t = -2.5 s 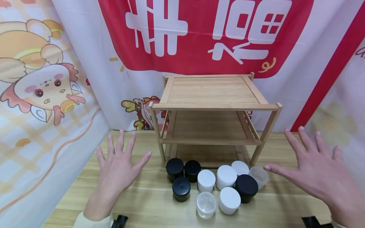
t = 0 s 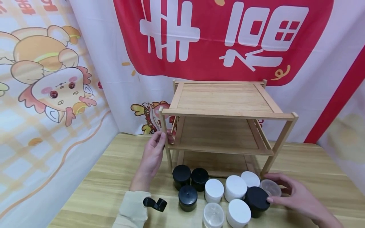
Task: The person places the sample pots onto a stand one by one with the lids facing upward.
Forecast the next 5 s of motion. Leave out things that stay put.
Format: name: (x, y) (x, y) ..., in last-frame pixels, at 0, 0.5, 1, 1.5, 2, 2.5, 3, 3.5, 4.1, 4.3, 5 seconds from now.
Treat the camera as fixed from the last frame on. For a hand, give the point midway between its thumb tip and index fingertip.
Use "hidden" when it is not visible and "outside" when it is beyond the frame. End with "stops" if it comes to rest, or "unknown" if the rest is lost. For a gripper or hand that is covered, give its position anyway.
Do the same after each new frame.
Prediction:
clear plastic sample pot: (270, 189) (269, 190) (269, 191) (270, 191) (270, 191) (269, 190) (269, 191) (270, 191) (271, 189) (275, 187) (277, 176)
right hand: (262, 185) (267, 185) (267, 188) (267, 189) (267, 189) (267, 188) (267, 187) (267, 186) (269, 187) (272, 185) (278, 172)

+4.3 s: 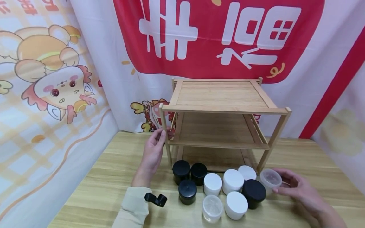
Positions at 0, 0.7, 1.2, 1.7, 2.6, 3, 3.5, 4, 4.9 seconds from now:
clear plastic sample pot: (270, 180) (273, 168) (263, 141) (252, 121) (216, 88) (205, 91) (192, 89) (186, 85) (188, 80)
right hand: (268, 179) (273, 165) (264, 138) (254, 116) (215, 84) (203, 87) (191, 85) (185, 81) (188, 76)

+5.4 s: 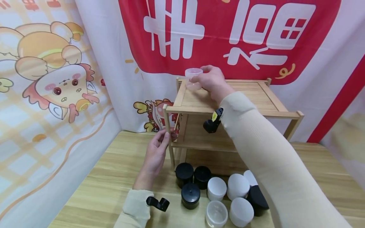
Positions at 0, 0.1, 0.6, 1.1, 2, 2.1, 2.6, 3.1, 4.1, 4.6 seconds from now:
right hand: (194, 74) (194, 74) (196, 75) (196, 75) (218, 77) (224, 79) (253, 125) (254, 166) (252, 175) (252, 177)

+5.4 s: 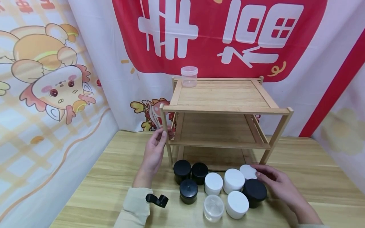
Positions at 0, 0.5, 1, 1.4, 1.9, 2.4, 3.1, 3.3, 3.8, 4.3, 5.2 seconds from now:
white sample pot: (248, 172) (249, 173) (248, 174) (249, 174) (254, 172) (257, 170) (266, 165) (267, 165) (266, 164) (267, 153) (270, 120)
right hand: (249, 168) (248, 171) (247, 174) (248, 174) (253, 170) (256, 166) (264, 161) (264, 161) (264, 160) (266, 150) (271, 114)

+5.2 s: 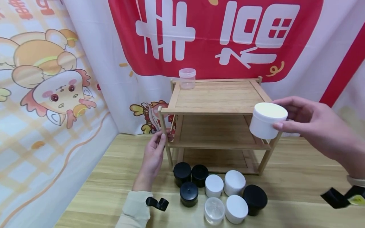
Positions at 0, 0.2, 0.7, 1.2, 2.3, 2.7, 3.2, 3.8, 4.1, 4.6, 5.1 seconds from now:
white sample pot: (267, 121) (265, 116) (255, 97) (234, 89) (209, 93) (198, 92) (185, 91) (184, 89) (182, 87) (184, 86) (186, 85)
right hand: (269, 114) (268, 110) (255, 92) (234, 82) (209, 88) (198, 89) (185, 89) (184, 88) (182, 86) (182, 85) (185, 84)

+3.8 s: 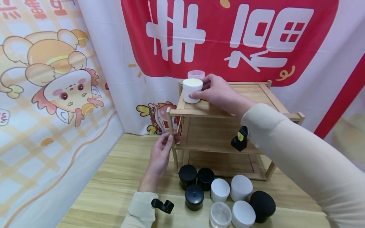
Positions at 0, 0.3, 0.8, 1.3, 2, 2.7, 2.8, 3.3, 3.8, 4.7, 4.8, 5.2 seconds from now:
right hand: (193, 90) (192, 88) (192, 87) (194, 86) (194, 86) (198, 87) (201, 86) (239, 86) (258, 123) (248, 167) (247, 169) (243, 174)

